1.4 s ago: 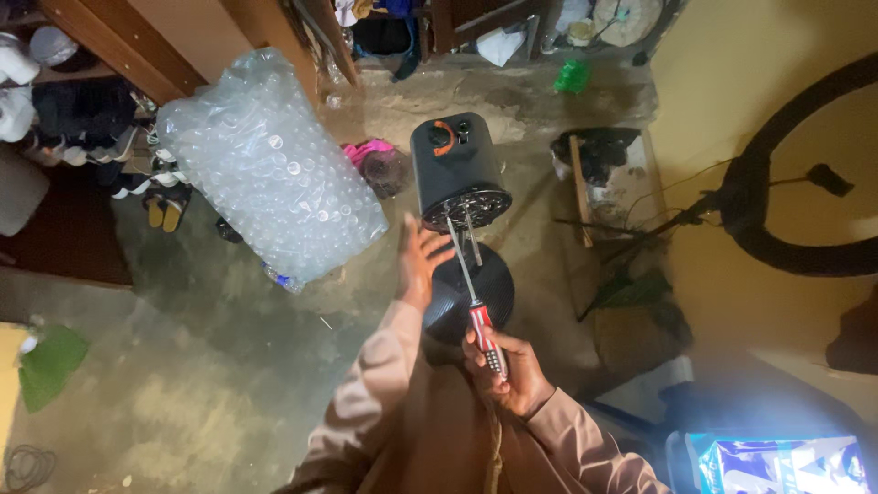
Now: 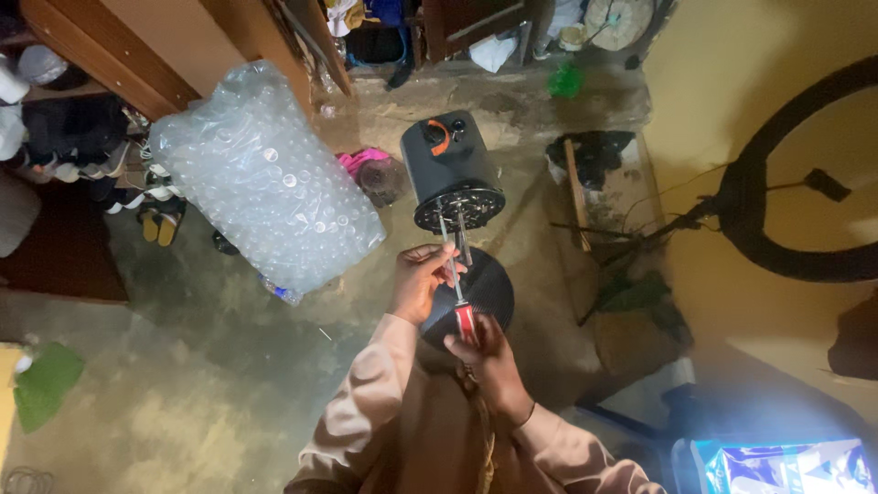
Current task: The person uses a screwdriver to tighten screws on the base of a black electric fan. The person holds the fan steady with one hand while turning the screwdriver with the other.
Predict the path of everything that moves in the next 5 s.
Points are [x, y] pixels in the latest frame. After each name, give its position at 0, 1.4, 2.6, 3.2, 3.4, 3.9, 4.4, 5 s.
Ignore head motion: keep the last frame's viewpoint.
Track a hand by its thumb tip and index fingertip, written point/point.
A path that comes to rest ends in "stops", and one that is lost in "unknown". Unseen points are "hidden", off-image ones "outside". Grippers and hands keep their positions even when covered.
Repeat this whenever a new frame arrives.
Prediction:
left hand: [448, 245]/[456, 251] [446, 239]/[456, 235] [453, 239]/[460, 235] [451, 234]/[459, 238] [446, 233]/[463, 233] [457, 235]/[470, 227] [463, 236]/[477, 233] [466, 235]/[483, 232]
right hand: [453, 336]/[457, 328] [468, 349]/[468, 337] [484, 341]/[457, 323] [472, 342]/[484, 325] [479, 332]/[473, 338] [460, 346]/[474, 316] [476, 338]/[465, 338] [483, 326]/[458, 330]

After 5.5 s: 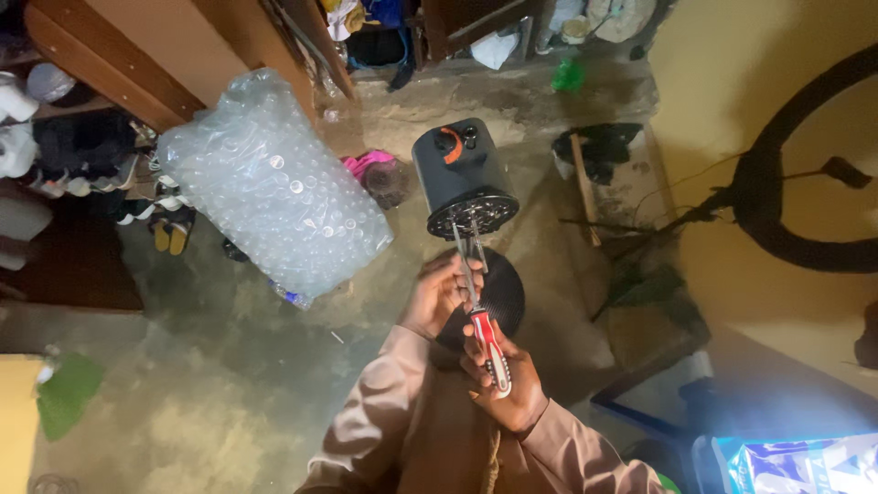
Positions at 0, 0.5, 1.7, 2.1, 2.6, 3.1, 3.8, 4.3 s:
left hand: [453, 260]/[471, 268] [449, 263]/[463, 262] [446, 249]/[462, 254] [456, 252]/[481, 241] [434, 245]/[451, 253] [451, 244]/[463, 250] [454, 250]/[477, 237] [458, 249]/[471, 236]
right hand: [498, 324]/[470, 333] [480, 344]/[454, 334] [458, 348]/[465, 343] [472, 337]/[453, 338] [478, 333]/[466, 330] [461, 349]/[466, 335] [466, 343]/[464, 339] [490, 322]/[458, 327]

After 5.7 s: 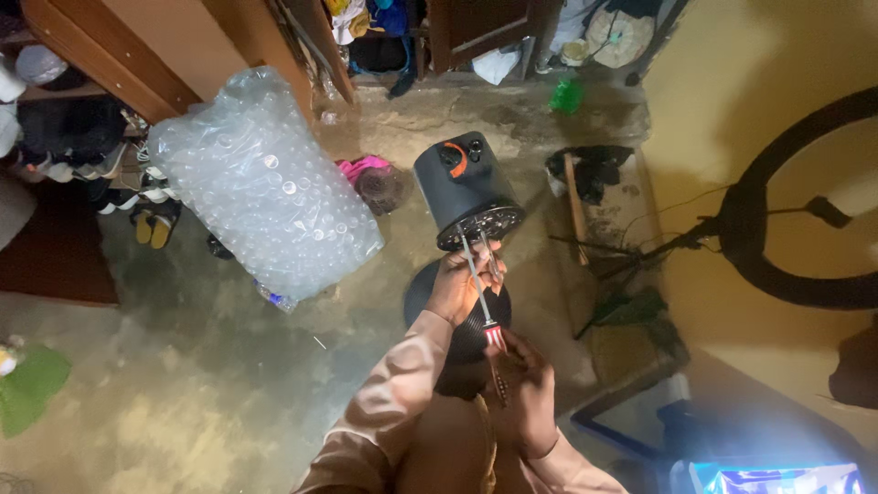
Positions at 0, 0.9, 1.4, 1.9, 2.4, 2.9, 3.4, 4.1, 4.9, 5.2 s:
screwdriver with red and white striped handle: [490, 324] [486, 328] [490, 328] [479, 325] [489, 331] [484, 328] [482, 327] [478, 325] [478, 316] [495, 343]
left hand: [481, 252]/[495, 247] [484, 261]/[497, 256] [481, 261]/[490, 254] [474, 260]/[483, 255] [476, 265]/[485, 258] [477, 263]/[485, 255] [450, 267]/[467, 276] [466, 261]/[488, 249] [470, 251]/[480, 246] [474, 254]/[477, 253]
right hand: [496, 351]/[490, 337] [487, 356]/[484, 339] [483, 377]/[504, 343] [485, 356]/[479, 341] [511, 361]/[492, 342] [486, 367]/[489, 343] [503, 354]/[486, 345] [476, 357]/[481, 345] [495, 337]/[467, 334] [509, 361]/[488, 358]

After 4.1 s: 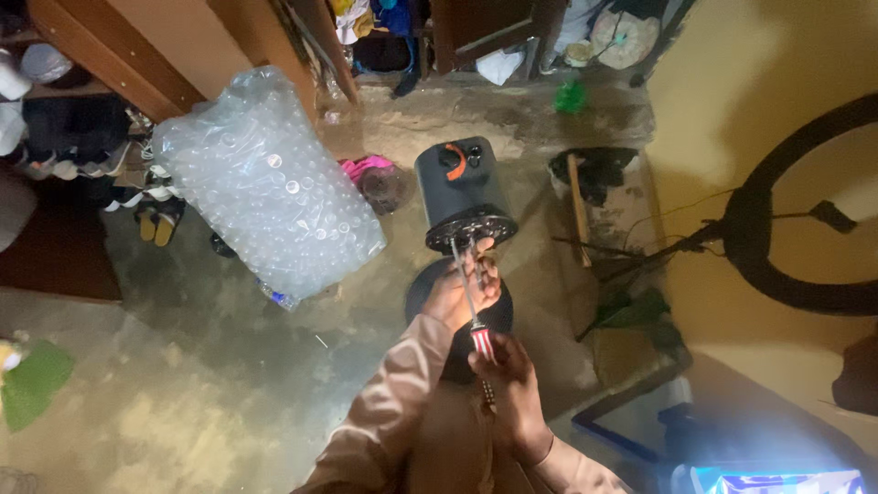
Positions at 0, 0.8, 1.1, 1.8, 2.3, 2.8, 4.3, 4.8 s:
screwdriver with red and white striped handle: [477, 327] [477, 317] [494, 345] [575, 350] [673, 368] [656, 373] [570, 358] [511, 343]
left hand: [466, 263]/[488, 251] [469, 252]/[479, 247] [473, 256]/[477, 254] [580, 312]/[594, 350] [681, 336]/[695, 365] [664, 347]/[671, 377] [582, 333]/[575, 362] [512, 335]/[512, 371]
right hand: [475, 359]/[480, 347] [494, 339]/[466, 336] [508, 363]/[487, 360] [586, 380]/[582, 363] [714, 405]/[715, 402] [820, 429]/[825, 427] [635, 353]/[634, 344] [564, 313]/[562, 304]

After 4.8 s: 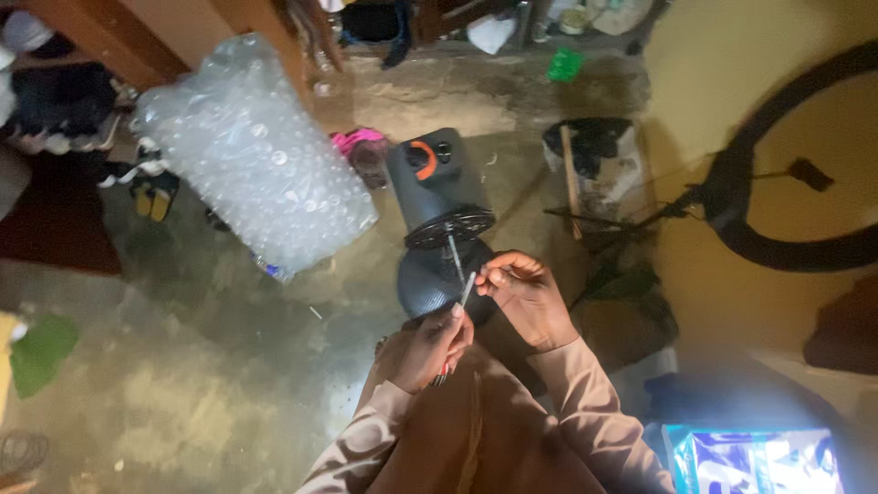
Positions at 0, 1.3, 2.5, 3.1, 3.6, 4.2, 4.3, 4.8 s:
screwdriver with red and white striped handle: [457, 316] [442, 302] [439, 306] [435, 306] [436, 299] [436, 296] [435, 296] [413, 301]
small metal screw: [479, 276] [456, 275] [453, 290] [436, 296] [438, 286] [441, 274] [439, 271] hidden
left hand: [455, 308]/[464, 342] [441, 306]/[450, 338] [440, 314]/[445, 334] [434, 314]/[457, 332] [433, 306]/[453, 324] [433, 301]/[460, 321] [431, 300]/[456, 320] [397, 295]/[427, 324]
right hand: [496, 273]/[492, 265] [465, 280]/[457, 271] [464, 289]/[457, 285] [443, 296]/[437, 290] [444, 289]/[439, 282] [443, 289]/[434, 278] [447, 287]/[434, 268] [450, 354]/[427, 330]

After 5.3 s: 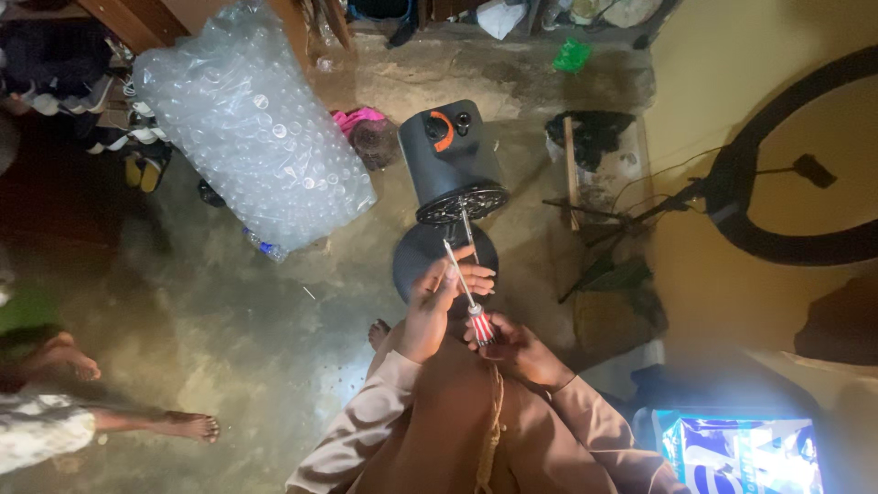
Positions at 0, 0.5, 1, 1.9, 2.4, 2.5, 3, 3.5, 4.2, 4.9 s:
screwdriver with red and white striped handle: [473, 306] [483, 298] [484, 297] [486, 295] [485, 296] [485, 296] [486, 288] [487, 294] [488, 288] [487, 286]
left hand: [450, 269]/[469, 252] [469, 242]/[482, 237] [468, 236]/[480, 228] [465, 236]/[479, 228] [465, 235]/[480, 227] [466, 234]/[480, 226] [451, 230]/[461, 223] [455, 215]/[469, 214] [463, 212]/[477, 209] [464, 213]/[481, 209]
right hand: [482, 352]/[470, 325] [484, 352]/[477, 329] [491, 354]/[481, 326] [490, 356]/[482, 328] [490, 360]/[483, 331] [493, 358]/[486, 323] [494, 349]/[491, 312] [495, 353]/[491, 315] [495, 345]/[494, 312] [493, 342]/[491, 307]

